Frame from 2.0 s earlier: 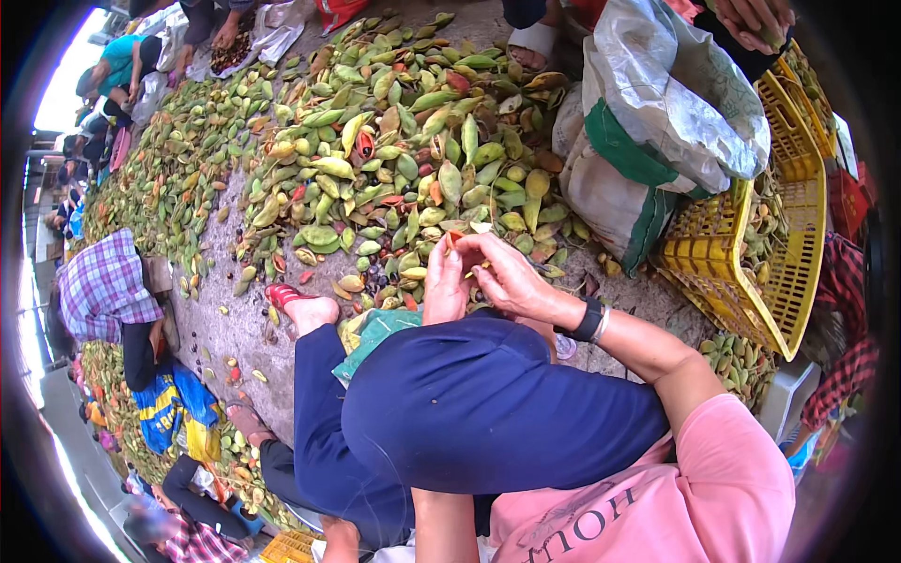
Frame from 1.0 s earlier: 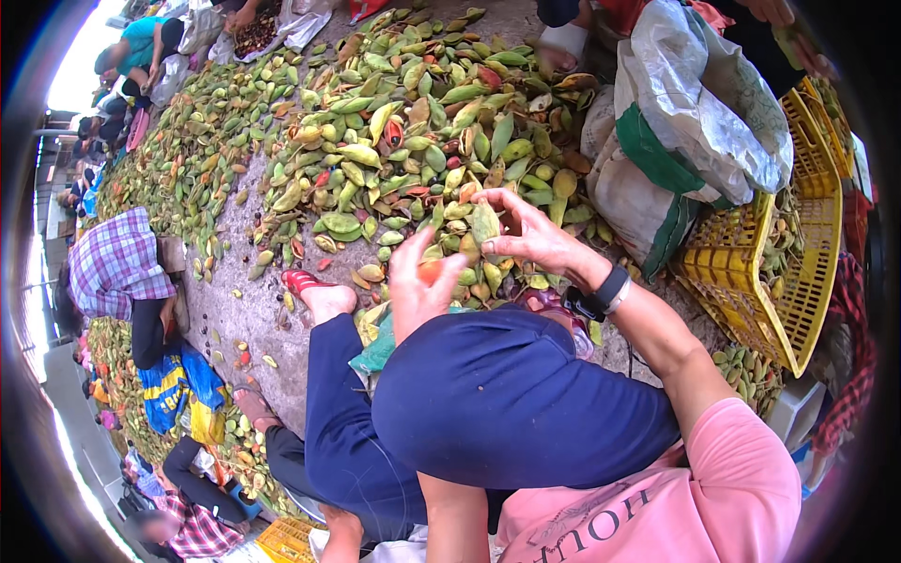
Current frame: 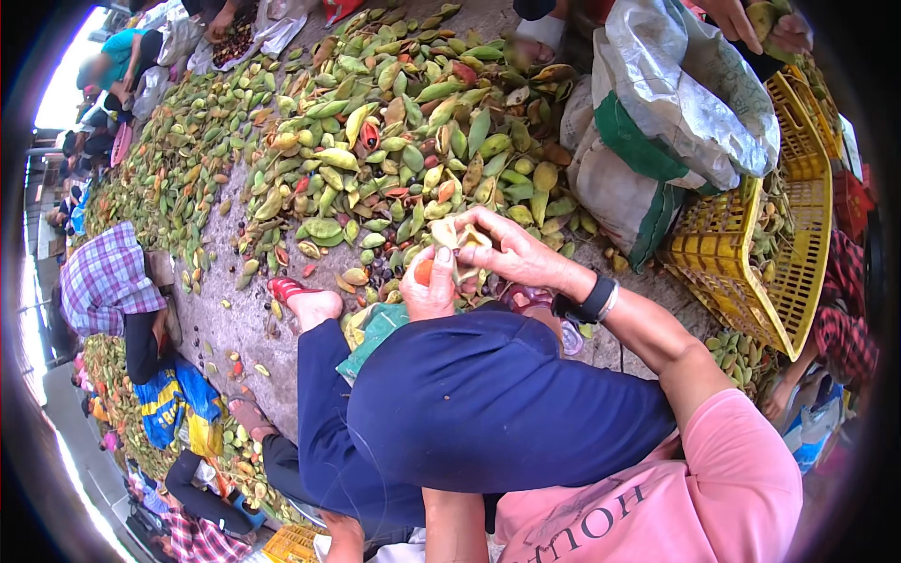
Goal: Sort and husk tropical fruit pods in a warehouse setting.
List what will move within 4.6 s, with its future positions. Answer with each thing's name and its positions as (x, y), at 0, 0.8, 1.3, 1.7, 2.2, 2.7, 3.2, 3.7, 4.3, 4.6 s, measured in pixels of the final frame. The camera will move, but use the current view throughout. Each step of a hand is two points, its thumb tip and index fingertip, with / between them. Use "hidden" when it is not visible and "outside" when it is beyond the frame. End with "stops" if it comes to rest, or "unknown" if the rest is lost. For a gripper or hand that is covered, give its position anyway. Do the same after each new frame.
small orange pod: (425, 272) (464, 264) (470, 279) (497, 260) (805, 241) hidden hidden hidden hidden hidden
plump green pod: (459, 239) (500, 248) (482, 238) (496, 234) (807, 213) hidden hidden hidden hidden hidden
small yellow-green pod: (545, 176) (545, 176) (545, 176) (545, 176) (545, 176) (545, 176) (535, 190) (523, 235) (503, 243) (491, 247)
left hand: (446, 248)/(448, 243) (488, 253)/(488, 245) (466, 255)/(469, 230) (496, 265)/(491, 222) (461, 260)/(473, 239) (446, 266)/(455, 251) (471, 266)/(481, 256) (492, 251)/(502, 241) (507, 257)/(504, 239) (498, 259)/(495, 240)
right hand: (467, 253)/(461, 231) (532, 220)/(514, 194) (705, 75)/(707, 45) (502, 286)/(497, 212) (785, 249)/(797, 188) (773, 219)/(781, 183) (537, 196)/(527, 173) (538, 217)/(517, 214) (505, 251)/(490, 237) (498, 255)/(489, 237)

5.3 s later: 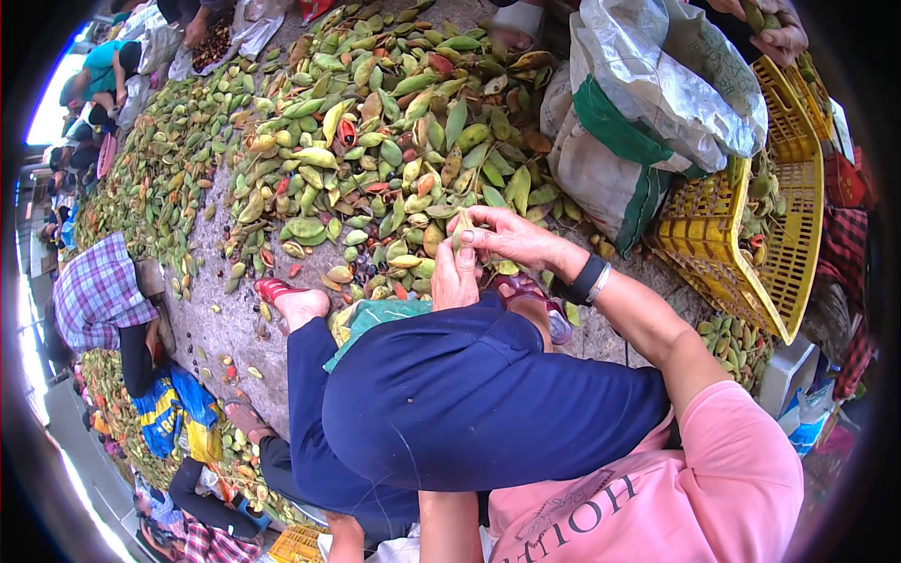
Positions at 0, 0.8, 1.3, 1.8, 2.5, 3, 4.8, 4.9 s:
small yellow-green pod: (463, 231) (480, 244) (459, 239) (431, 271) (448, 255) (440, 259) (479, 283) (478, 283)
long pale green pod: (518, 187) (518, 187) (518, 187) (518, 187) (518, 187) (518, 187) (479, 224) (478, 224)
left hand: (468, 245)/(463, 240) (486, 253)/(477, 254) (447, 238)/(462, 216) (433, 256)/(429, 243) (479, 243)/(459, 220) (465, 242)/(460, 241) (488, 252)/(485, 237) (490, 252)/(482, 235)
right hand: (460, 237)/(450, 232) (483, 259)/(478, 238) (678, 84)/(676, 79) (508, 177)/(490, 164) (465, 226)/(459, 229) (469, 263)/(474, 239) (498, 206)/(472, 208) (491, 214)/(470, 210)

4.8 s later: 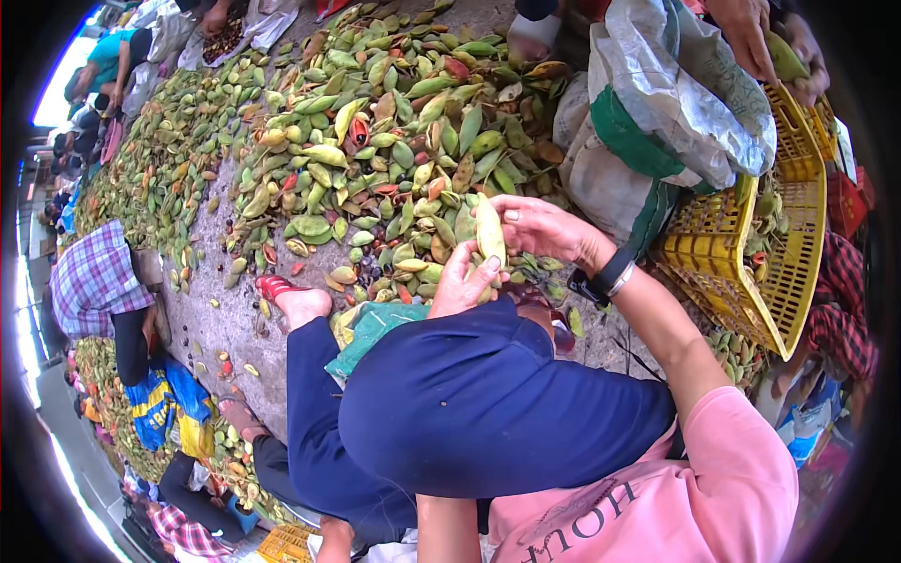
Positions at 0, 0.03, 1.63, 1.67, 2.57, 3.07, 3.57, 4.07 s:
small yellow-green pod: (486, 291) (485, 291) hidden hidden (465, 284) (427, 266) hidden hidden
long pale green pod: (490, 232) (488, 233) (513, 263) (512, 261) (447, 231) (458, 254) (777, 174) hidden
small brownish pod: hidden hidden hidden hidden hidden hidden (545, 243) (517, 240)
left hand: (497, 260)/(493, 245) (499, 261)/(491, 243) (514, 277)/(505, 260) (512, 276)/(503, 258) (467, 251)/(459, 225) (502, 279)/(497, 228) (422, 266)/(431, 244) (450, 278)/(457, 264)
right hand: (510, 215)/(483, 216) (503, 222)/(481, 218) (517, 252)/(504, 241) (520, 250)/(507, 238) (653, 128)/(672, 78) (481, 292)/(459, 237) (748, 211)/(758, 179) (525, 241)/(523, 231)

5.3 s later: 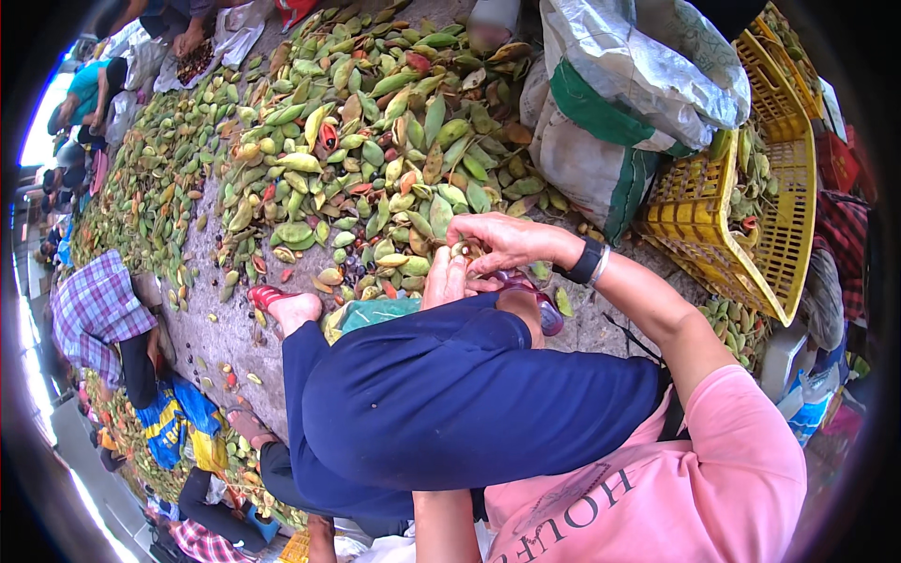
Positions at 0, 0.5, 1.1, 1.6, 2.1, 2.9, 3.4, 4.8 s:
small brownish pod: (466, 252) (475, 268) (416, 276) (408, 268) hidden hidden hidden hidden
oval green pod: (441, 215) (441, 215) (437, 219) (433, 235) (449, 231) (450, 255) (439, 236) (410, 249)
orange-green pod: (407, 182) (407, 182) (407, 182) (407, 182) (407, 182) (407, 182) (407, 182) (442, 224)
left hand: (457, 255)/(468, 253) (475, 268)/(475, 257) (427, 263)/(423, 262) (430, 248)/(433, 236) (464, 236)/(455, 223) (438, 243)/(450, 247) (421, 250)/(428, 225) (436, 241)/(428, 230)
right hand: (466, 275)/(454, 248) (550, 159)/(533, 146) (450, 223)/(437, 214) (452, 248)/(432, 222) (439, 202)/(439, 213) (457, 243)/(436, 227) (658, 42)/(652, 11) (433, 230)/(434, 234)

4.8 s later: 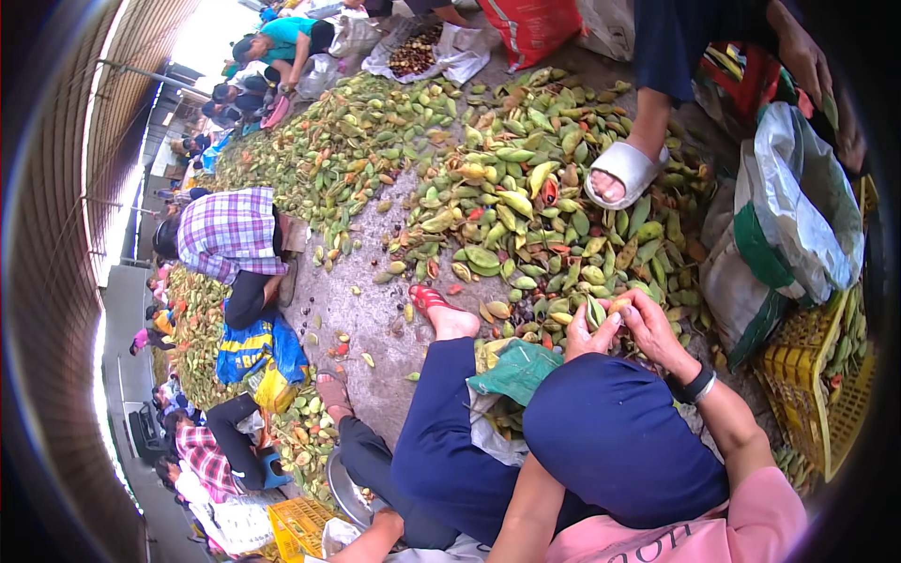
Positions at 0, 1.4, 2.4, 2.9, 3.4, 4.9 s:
oval green pod: (594, 314) (579, 309) (619, 309) hidden hidden hidden
orange-green pod: (619, 304) (601, 307) (634, 290) hidden hidden hidden
left hand: (613, 316)/(608, 305) (597, 308)/(593, 297) (617, 318)/(615, 303) (596, 324)/(597, 312) (584, 312)/(589, 308) (575, 309)/(587, 294)
right hand: (621, 307)/(616, 310) (813, 188)/(807, 171) (620, 333)/(618, 299) (527, 360)/(522, 332) (408, 407)/(398, 385) (804, 262)/(797, 222)

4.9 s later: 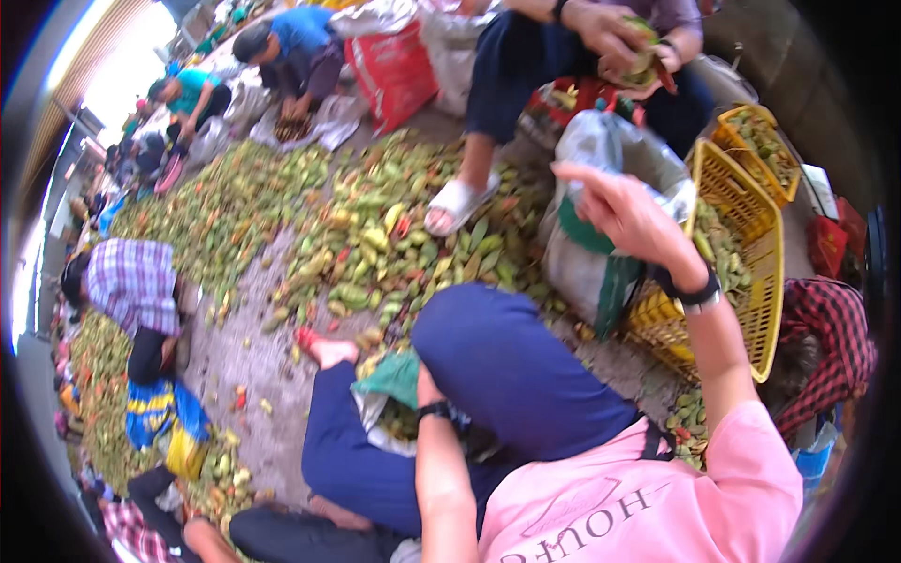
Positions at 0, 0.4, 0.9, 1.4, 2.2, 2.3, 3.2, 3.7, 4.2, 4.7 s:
slender green pod: hidden hidden hidden hidden hidden hidden (410, 314) (419, 314) (437, 306) (445, 312)
large yellow-green pod: hidden hidden hidden hidden hidden hidden hidden (435, 299) (452, 292) (438, 276)
left hand: (430, 322)/(439, 309) (398, 345)/(395, 344) (375, 330)/(370, 327) (395, 323)/(384, 302) (408, 333)/(399, 326) (408, 332)/(396, 326) (399, 310)/(407, 302) (413, 307)/(417, 301) (450, 305)/(441, 296) (429, 303)/(442, 286)
right hand: (590, 202)/(570, 176) (471, 290)/(467, 287) (421, 341)/(414, 336) (413, 324)/(413, 320) (421, 276)/(414, 271) (419, 275)/(413, 269) (419, 279)/(416, 267) (436, 283)/(432, 299) (455, 279)/(437, 287) (445, 265)/(435, 260)

